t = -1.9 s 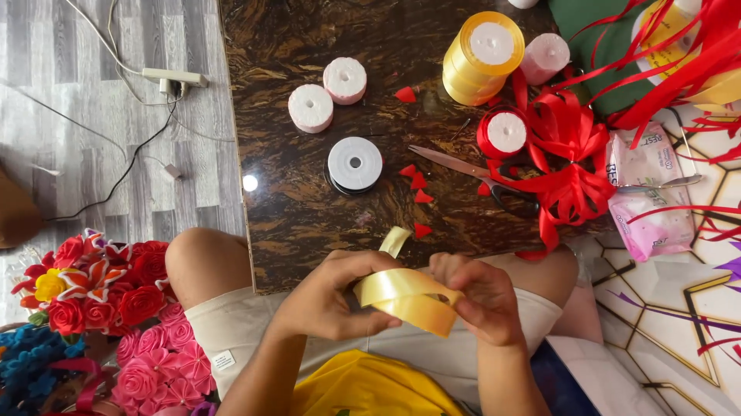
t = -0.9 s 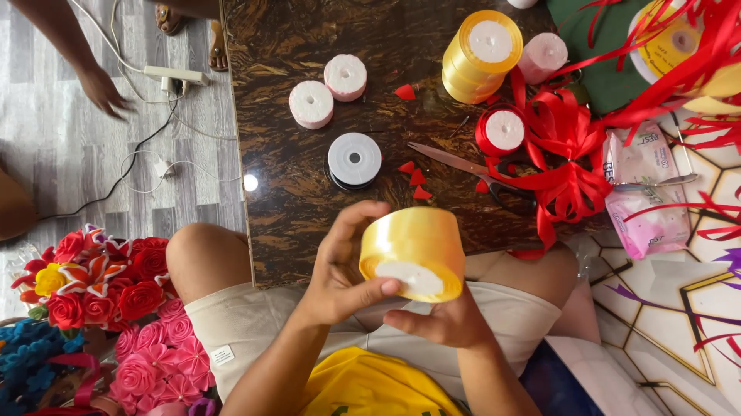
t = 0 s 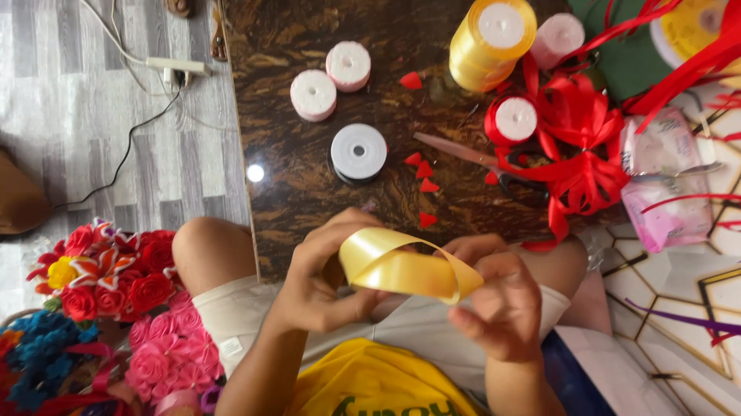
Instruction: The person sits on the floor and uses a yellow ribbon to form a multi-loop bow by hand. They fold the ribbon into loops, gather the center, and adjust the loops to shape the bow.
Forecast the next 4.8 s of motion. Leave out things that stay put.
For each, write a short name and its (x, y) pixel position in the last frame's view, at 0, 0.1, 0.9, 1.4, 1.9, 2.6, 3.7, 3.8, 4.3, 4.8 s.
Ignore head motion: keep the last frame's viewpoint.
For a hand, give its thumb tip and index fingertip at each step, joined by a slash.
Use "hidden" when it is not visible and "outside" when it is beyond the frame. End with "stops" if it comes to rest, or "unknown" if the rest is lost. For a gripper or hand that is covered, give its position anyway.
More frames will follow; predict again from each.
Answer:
yellow ribbon roll: (402, 272) (407, 273) (412, 259) (433, 236) (331, 185) (388, 224) (327, 206) (360, 222) (355, 205) (291, 187)
yellow satin ribbon strip: (423, 248) (445, 279) hidden hidden (468, 229) hidden (450, 211) (448, 223) (391, 255) (485, 220)
left hand: (384, 289)/(384, 241) (395, 289)/(405, 244) (424, 271)/(427, 215) (412, 270)/(384, 206) (352, 202)/(322, 142) (409, 248)/(384, 207) (343, 213)/(314, 193) (376, 232)/(349, 207) (358, 209)/(323, 185) (293, 196)/(270, 175)
right hand: (459, 310)/(477, 284) (459, 307)/(480, 255) (424, 276)/(419, 227) (398, 301)/(388, 261) (552, 254)/(544, 244) (385, 289)/(410, 227) (515, 233)/(536, 209) (453, 257)/(473, 218) (407, 258)/(403, 255) (620, 231)/(618, 222)

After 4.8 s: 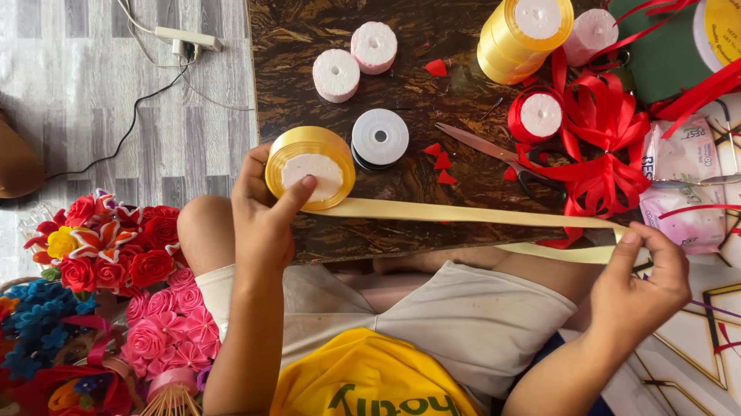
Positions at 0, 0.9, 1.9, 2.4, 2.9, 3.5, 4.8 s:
yellow ribbon roll: (310, 169) (327, 164) (318, 122) stops
yellow satin ribbon strip: (498, 216) (415, 242) (389, 246) (401, 310) (390, 228) (407, 266) (428, 181)
left hand: (310, 178)/(286, 155) (325, 176)/(304, 148) (445, 334)/(464, 280) (311, 276)/(317, 267) (437, 303)/(457, 276) (331, 223)/(300, 164) (374, 199)/(303, 150)
right hand: (636, 236)/(634, 227) (463, 260)/(454, 250) (453, 312)/(437, 295) (502, 366)/(502, 343) (442, 300)/(439, 295) (542, 362)/(539, 359) (487, 238)/(483, 225)

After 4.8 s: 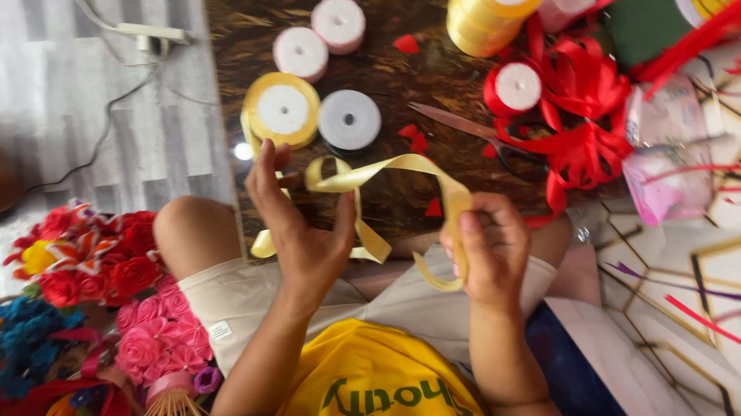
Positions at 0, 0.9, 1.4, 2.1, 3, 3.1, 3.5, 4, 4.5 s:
yellow satin ribbon strip: (399, 164) (411, 180) (413, 231) (388, 197) (393, 196) (404, 200) (413, 196) (427, 203) (397, 199)
left hand: (346, 188)/(261, 142) (393, 193)/(375, 150) (402, 223)/(434, 198) (392, 201)/(395, 210) (404, 212)/(393, 164) (412, 222)/(403, 171) (417, 220)/(405, 167) (436, 245)/(415, 164) (409, 210)/(409, 201)
right hand: (466, 217)/(462, 205) (434, 272)/(426, 281) (441, 273)/(434, 259) (423, 229)/(425, 252) (429, 240)/(452, 206) (415, 230)/(430, 193) (434, 226)/(427, 210) (435, 227)/(425, 235) (436, 234)/(415, 234)

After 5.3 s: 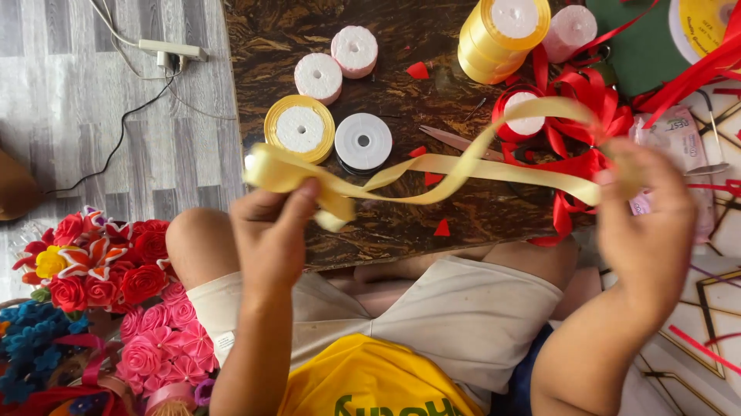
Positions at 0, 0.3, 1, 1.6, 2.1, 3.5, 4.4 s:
yellow satin ribbon strip: (318, 185) (374, 192) (397, 213) (389, 198) (319, 172) (377, 199) (436, 229)
left hand: (312, 186)/(313, 185) (383, 205)/(386, 194) (406, 237)/(396, 208) (399, 213)/(396, 212) (308, 169)/(309, 163) (395, 225)/(390, 217) (433, 264)/(429, 232)
right hand: (607, 172)/(616, 146) (468, 220)/(464, 171) (403, 249)/(412, 250) (424, 243)/(424, 238) (471, 255)/(481, 242) (466, 249)/(500, 170) (437, 247)/(433, 244)

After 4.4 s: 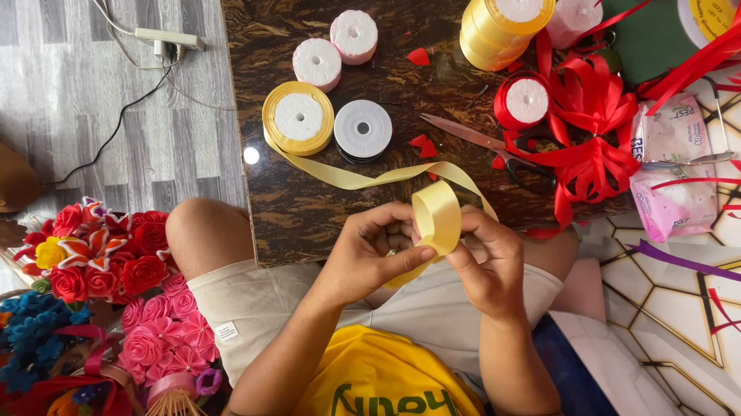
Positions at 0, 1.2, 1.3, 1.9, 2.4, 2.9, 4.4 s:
yellow satin ribbon strip: (438, 222) (435, 214) (435, 215) (426, 211) (423, 203) (411, 198) (439, 250)
left hand: (434, 257)/(431, 225) (433, 236)/(424, 221) (437, 241)/(428, 220) (431, 232)/(425, 221) (438, 229)/(433, 214) (425, 224)/(422, 214) (440, 240)/(438, 235)
right hand: (438, 240)/(435, 237) (437, 255)/(439, 240) (437, 240)/(441, 241) (427, 242)/(440, 243) (446, 222)/(440, 225) (433, 222)/(430, 227) (447, 246)/(444, 242)

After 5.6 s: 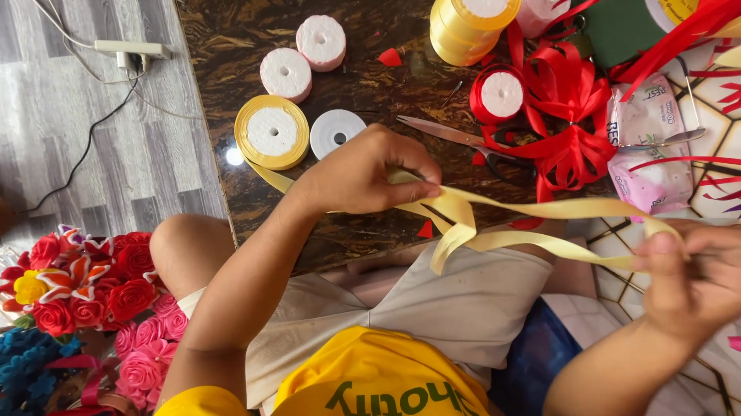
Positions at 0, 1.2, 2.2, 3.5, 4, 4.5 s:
yellow satin ribbon strip: (454, 202) (485, 176) (493, 174) (495, 167) (493, 170) (501, 176)
left hand: (441, 195)/(436, 190) (468, 179)/(470, 175) (481, 195)/(484, 185) (480, 196)/(483, 186) stops
right hand: (669, 234)/(685, 243) (478, 204)/(494, 186) (484, 199)/(509, 181) (490, 187)/(516, 176) (467, 196)/(482, 177) (496, 184)/(503, 174)

